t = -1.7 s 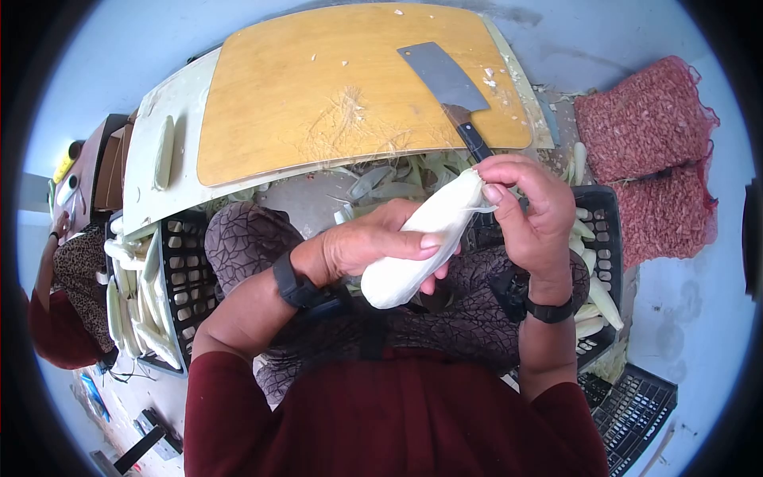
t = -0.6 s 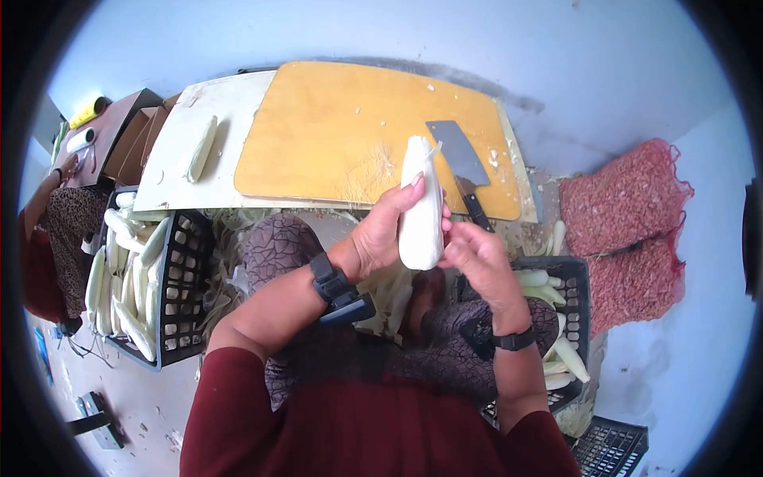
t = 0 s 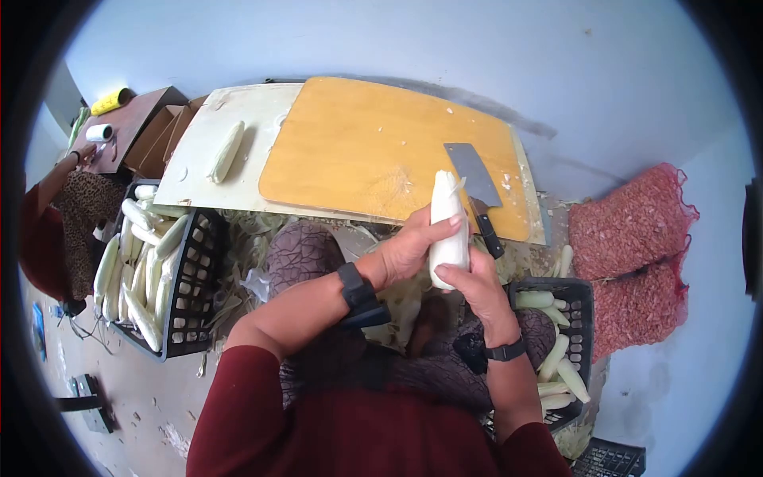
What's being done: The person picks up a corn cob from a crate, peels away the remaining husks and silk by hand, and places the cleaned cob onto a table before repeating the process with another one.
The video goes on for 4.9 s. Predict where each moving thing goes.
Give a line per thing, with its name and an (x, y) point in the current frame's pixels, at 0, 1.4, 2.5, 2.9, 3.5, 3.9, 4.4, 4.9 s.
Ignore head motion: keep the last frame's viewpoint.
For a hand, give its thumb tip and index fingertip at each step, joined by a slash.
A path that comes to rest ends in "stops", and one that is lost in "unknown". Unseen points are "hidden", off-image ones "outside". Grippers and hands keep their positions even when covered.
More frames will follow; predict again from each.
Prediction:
pale husked corn cob: (448, 229) (458, 207) (207, 155) stops
pale husked corn cob: hidden hidden hidden hidden hidden hidden (561, 399) (580, 370)
left hand: (458, 215)/(467, 216) (460, 193)/(473, 206) (199, 156)/(187, 149) (184, 165)/(190, 153) (204, 109)/(200, 106) (307, 102)/(312, 92) (429, 145)/(436, 146) (485, 208)/(488, 203)
right hand: (438, 267)/(435, 253) (481, 252)/(485, 250) (546, 266)/(540, 271) (572, 318)/(569, 326) (544, 377)/(552, 385) (549, 384)/(557, 395) (548, 397)/(557, 407) (591, 377)/(584, 372)

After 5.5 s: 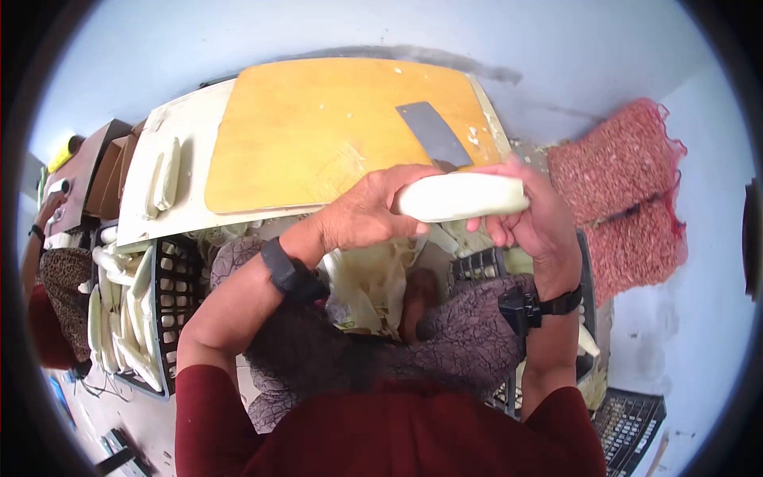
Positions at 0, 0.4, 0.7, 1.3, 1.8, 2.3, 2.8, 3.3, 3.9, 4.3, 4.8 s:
pale husked corn cob: (461, 197) (414, 200) (424, 193) (421, 205) (416, 201) (408, 195) (423, 196) (419, 195) (422, 194) (403, 186) (398, 189)
left hand: (428, 230)/(446, 180) (408, 239)/(414, 211) (422, 231)/(426, 205) (424, 241)/(429, 216) (423, 230)/(424, 213) (413, 224)/(418, 211) (418, 243)/(416, 210) (410, 239)/(403, 198) (412, 239)/(409, 210) (409, 204)/(416, 203) (397, 189)/(416, 200)
right hand: (507, 160)/(468, 181) (456, 181)/(442, 194) (460, 184)/(448, 192) (449, 194)/(440, 198) (453, 193)/(446, 210) (444, 196)/(439, 206) (454, 191)/(448, 192) (451, 194)/(448, 195) (439, 199)/(441, 204) (435, 201)/(434, 203) (419, 213)/(420, 215)

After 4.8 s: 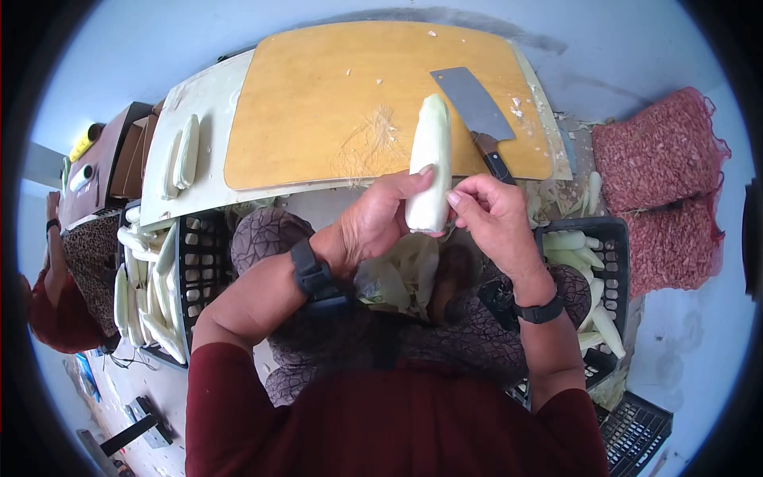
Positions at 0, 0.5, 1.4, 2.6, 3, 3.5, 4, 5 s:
pale husked corn cob: (429, 166) (442, 165) (434, 177) (441, 178) (456, 183) (438, 189) (424, 203) (427, 195)
left hand: (428, 167)/(450, 178) (444, 195)/(454, 178) (439, 211)/(448, 195) (473, 193)/(470, 162) (485, 203)/(495, 158) (467, 192)/(476, 153) (445, 204)/(453, 192) (457, 219)/(454, 153)
right hand: (453, 194)/(454, 196) (458, 187)/(460, 180) (453, 192)/(452, 181) (416, 229)/(435, 177) (420, 247)/(423, 191) (415, 247)/(421, 191) (412, 249)/(420, 204) (406, 247)/(416, 202)

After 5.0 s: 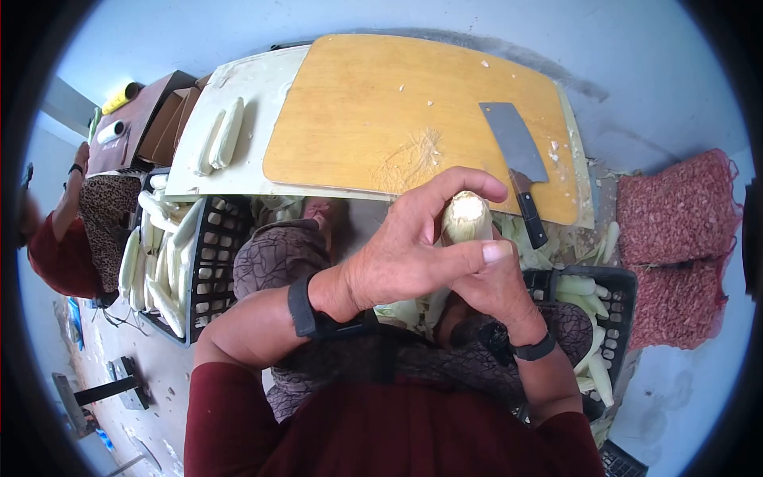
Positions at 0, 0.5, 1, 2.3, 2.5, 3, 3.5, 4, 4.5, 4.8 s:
pale husked corn cob: (466, 225) (468, 202) (454, 205) (441, 193) (445, 199) (454, 191) (459, 182) (451, 179) (455, 185) (462, 190)
left hand: (496, 255)/(501, 193) (481, 200)/(465, 156) (432, 157)/(450, 164) unknown
right hand: (434, 269)/(451, 228) (442, 263)/(460, 225) (522, 230)/(494, 197) (512, 230)/(508, 222) (516, 230)/(511, 226) (498, 238)/(493, 213) (496, 235)/(492, 209) (494, 227)/(496, 212) (496, 229)/(496, 220) (495, 229)/(498, 219)

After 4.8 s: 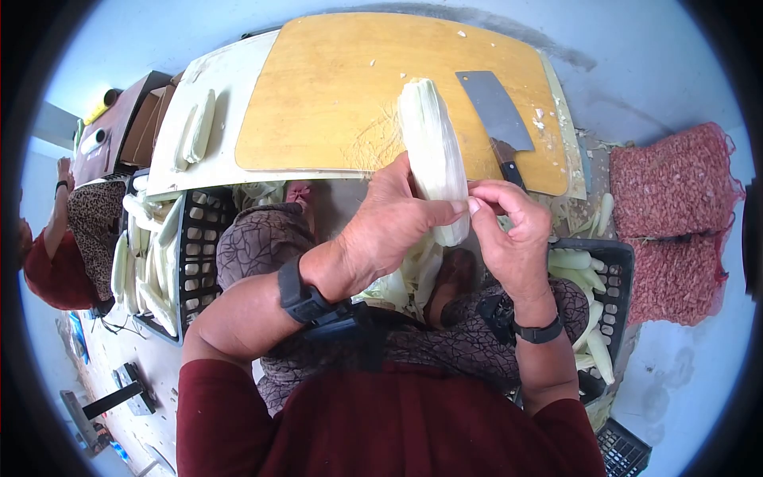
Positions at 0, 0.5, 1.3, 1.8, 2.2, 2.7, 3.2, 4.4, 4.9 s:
pale husked corn cob: (434, 161) (441, 172) (450, 186) (450, 187) (450, 188) (446, 190) (446, 190) (441, 184) (461, 196)
left hand: (464, 206)/(456, 170) (462, 220)/(459, 181) (462, 235)/(459, 196) (462, 235)/(462, 199) (457, 237)/(460, 200) (457, 238)/(458, 201) (460, 236)/(458, 202) (457, 228)/(462, 195) (449, 221)/(493, 196)
right hand: (473, 201)/(476, 191) (477, 206)/(479, 201) (480, 208)/(485, 207) (485, 210)/(488, 209) (483, 213)/(487, 211) (477, 214)/(482, 212) (472, 214)/(478, 214) (476, 213)/(478, 209) (513, 188)/(487, 166)

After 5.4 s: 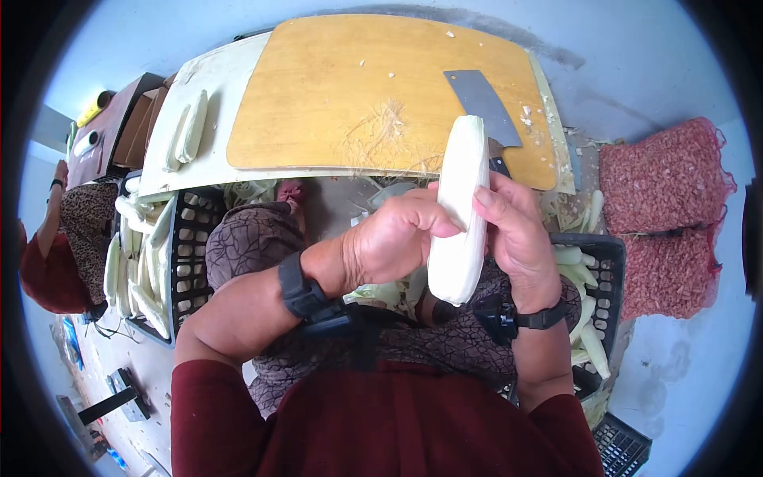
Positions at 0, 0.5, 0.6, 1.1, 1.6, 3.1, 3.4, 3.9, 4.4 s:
pale husked corn cob: (460, 210) (458, 197) (450, 172) (438, 161) (452, 164) (429, 164) (429, 165) stops
left hand: (456, 228)/(487, 212) (474, 229)/(476, 192) (471, 211)/(472, 175) (456, 194)/(448, 165) (418, 144)/(406, 132) (399, 129)/(397, 139) (395, 131)/(396, 140) (394, 128)/(401, 137) (426, 146)/(421, 129)
right hand: (477, 187)/(455, 184) (471, 188)/(457, 173) (475, 190)/(456, 166) (435, 231)/(420, 195) (426, 219)/(437, 190) unknown

